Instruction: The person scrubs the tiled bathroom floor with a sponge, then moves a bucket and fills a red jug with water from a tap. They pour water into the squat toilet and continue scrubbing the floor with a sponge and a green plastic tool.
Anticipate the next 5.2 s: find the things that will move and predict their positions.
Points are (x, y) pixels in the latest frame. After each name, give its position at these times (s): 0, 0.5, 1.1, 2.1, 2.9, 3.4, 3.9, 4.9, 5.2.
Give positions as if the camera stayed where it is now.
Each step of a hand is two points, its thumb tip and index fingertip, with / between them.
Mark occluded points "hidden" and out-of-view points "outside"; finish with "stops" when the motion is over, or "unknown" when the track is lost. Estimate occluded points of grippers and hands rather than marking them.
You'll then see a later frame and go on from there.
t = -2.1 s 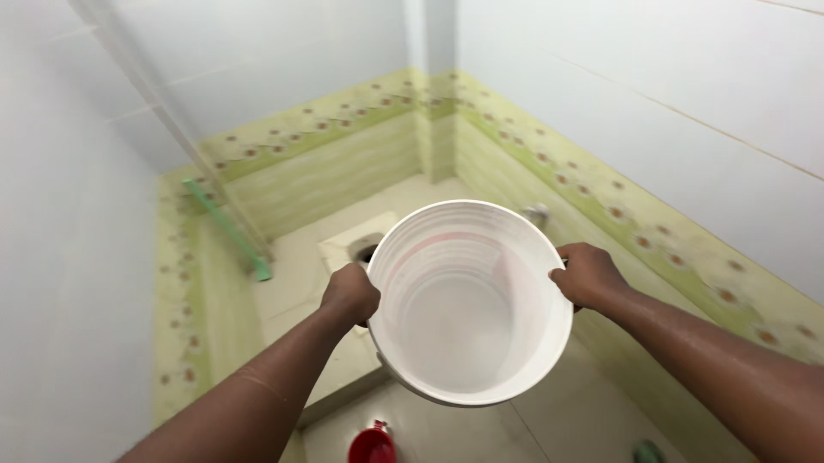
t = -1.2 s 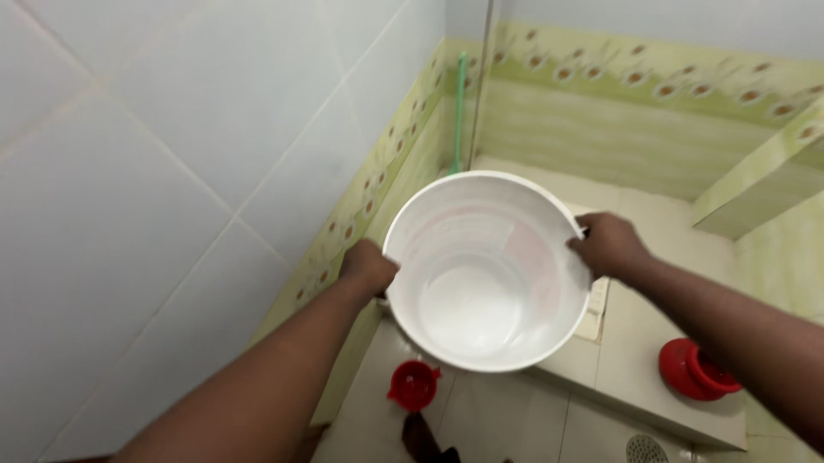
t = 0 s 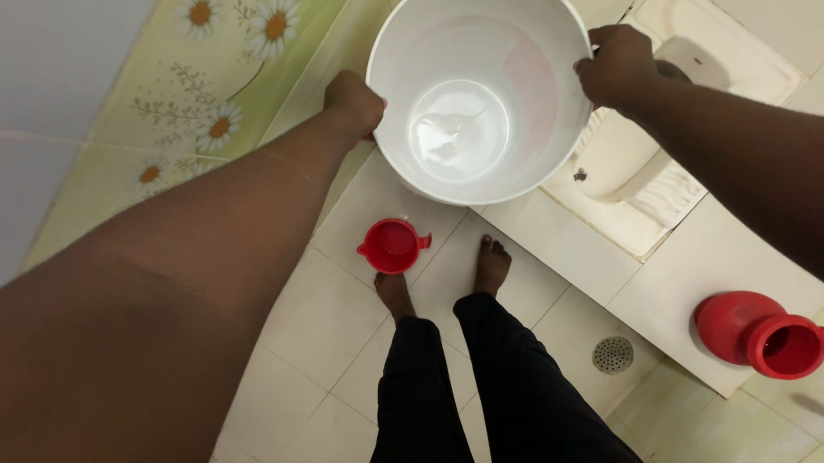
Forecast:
left hand: (385, 103)/(378, 101) (394, 98)/(376, 96) outside outside outside outside outside outside outside
right hand: (576, 64)/(581, 52) (573, 62)/(599, 28) outside outside outside outside outside outside outside

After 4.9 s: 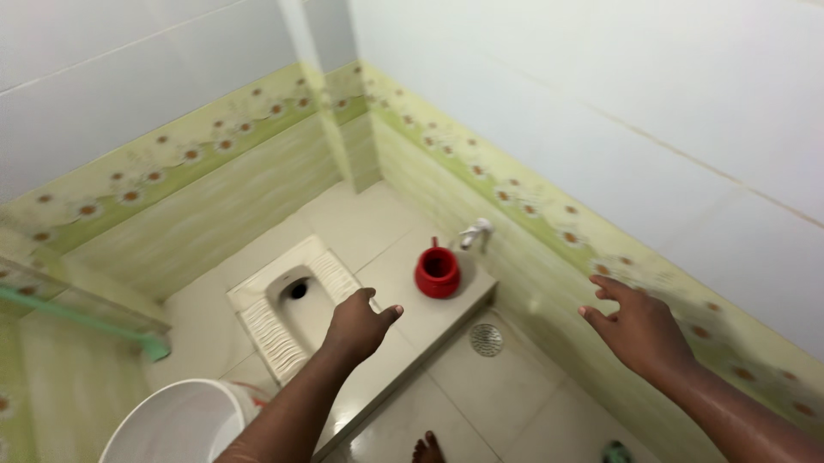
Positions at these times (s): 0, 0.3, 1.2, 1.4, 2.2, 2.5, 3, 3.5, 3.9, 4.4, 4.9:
red jug with spout: (438, 271) (438, 271) (438, 271) (438, 271) (438, 264) (437, 267) (443, 264) (461, 255) stops
left hand: (398, 309)/(367, 295) (349, 285)/(320, 277) (416, 281)/(397, 284) (424, 277)/(408, 283) (433, 268)/(426, 282) (432, 275)/(426, 283) (434, 278)/(432, 277) (455, 270)/(454, 273) (439, 273)/(428, 273) (410, 272)/(395, 272) (420, 247)/(401, 248)
right hand: (582, 312)/(592, 276) (499, 250)/(505, 221) (467, 238)/(478, 227) (465, 237)/(478, 230) (460, 236)/(474, 234) (481, 242)/(477, 224) (488, 237)/(472, 224) (487, 237)/(472, 224) (482, 243)/(473, 222) (476, 223)/(472, 197) (483, 223)/(486, 195)

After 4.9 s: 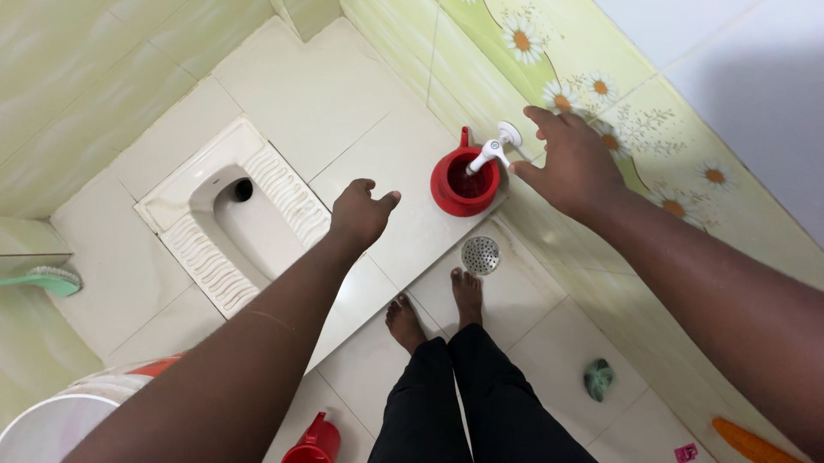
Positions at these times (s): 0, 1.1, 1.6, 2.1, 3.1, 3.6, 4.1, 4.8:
red jug with spout: (465, 181) (465, 181) (465, 181) (465, 181) (467, 182) (432, 243) (374, 281) (337, 297)
left hand: (398, 196)/(368, 186) (430, 199)/(405, 196) (439, 198)/(419, 202) (425, 208)/(408, 213) (442, 182)/(441, 182) (406, 256)/(410, 261) (358, 305)/(362, 299) (305, 346)/(313, 347)
right hand: (515, 171)/(529, 109) (508, 169)/(513, 164) (496, 173)/(508, 179) (467, 156)/(475, 163) (490, 189)/(495, 175) (461, 235)/(462, 231) (401, 266)/(404, 270) (321, 269)/(338, 270)

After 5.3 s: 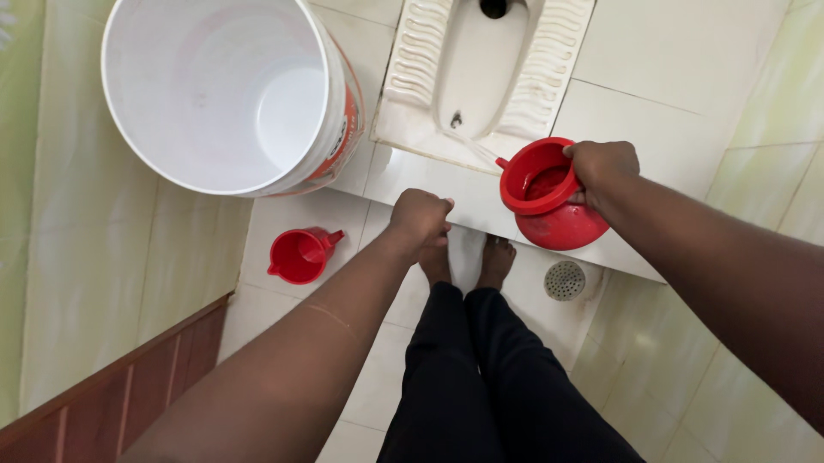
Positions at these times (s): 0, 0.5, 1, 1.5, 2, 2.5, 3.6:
red jug with spout: (552, 193) (577, 189) (597, 184) (602, 180) (586, 156) (625, 192) (666, 254)
left hand: (453, 202)/(446, 208) (453, 167)/(432, 161) (462, 158)/(440, 152) (462, 162)/(441, 155) (472, 161)/(451, 154) (530, 171)/(508, 160) (644, 235)/(628, 219)
right hand: (569, 148)/(575, 161) (589, 140)/(597, 154) (607, 126)/(614, 142) (610, 114)/(615, 129) (619, 129)/(620, 153) (642, 206)/(642, 208) (681, 276)/(683, 274)

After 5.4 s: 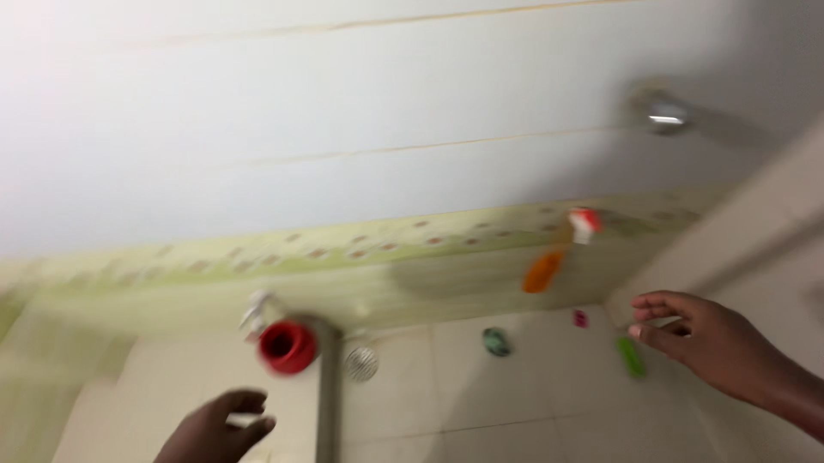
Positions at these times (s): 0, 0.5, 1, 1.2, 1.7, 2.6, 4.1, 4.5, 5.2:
green mesh scrubbing sponge: (496, 342) (496, 342) (496, 342) (496, 342) (496, 342) (496, 342) (509, 338) (532, 341) (538, 337)
right hand: (633, 332)/(647, 312) outside outside outside (767, 438)/(775, 431) (579, 357)/(579, 345) (513, 349)/(502, 333) (536, 352)/(526, 338) (542, 348)/(537, 332)

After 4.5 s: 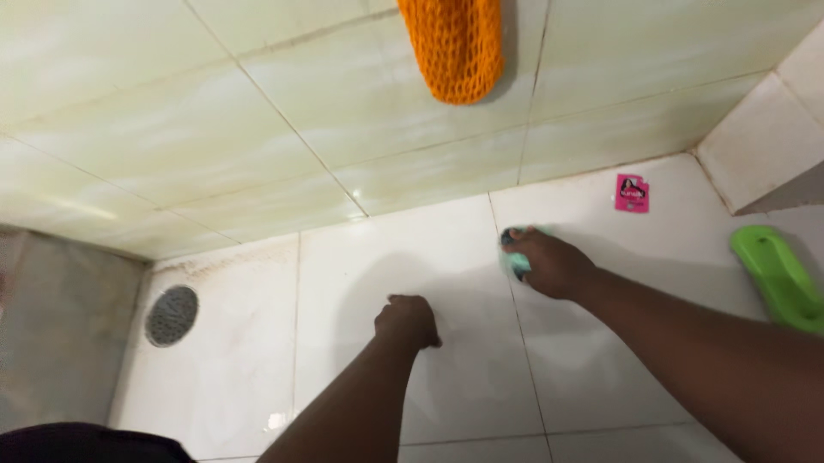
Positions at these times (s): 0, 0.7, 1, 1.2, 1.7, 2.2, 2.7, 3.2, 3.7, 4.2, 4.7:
green mesh scrubbing sponge: (520, 253) (531, 243) (522, 238) (493, 227) (526, 191) (452, 208) (568, 183) (540, 194) (578, 220) stops
left hand: (441, 346)/(410, 308) (474, 297)/(439, 251) (477, 287)/(438, 221) (476, 289)/(438, 219) (477, 287)/(440, 218) (477, 288)/(443, 218) (476, 287)/(440, 217) (487, 276)/(448, 230) stops
right hand: (529, 278)/(508, 248) (538, 267)/(528, 233) (523, 258)/(521, 227) (494, 246)/(491, 216) (527, 204)/(525, 182) (456, 220)/(452, 207) (568, 193)/(566, 171) (538, 208)/(534, 188) (584, 198)/(596, 186) (651, 193)/(662, 198) (653, 183)/(673, 196)

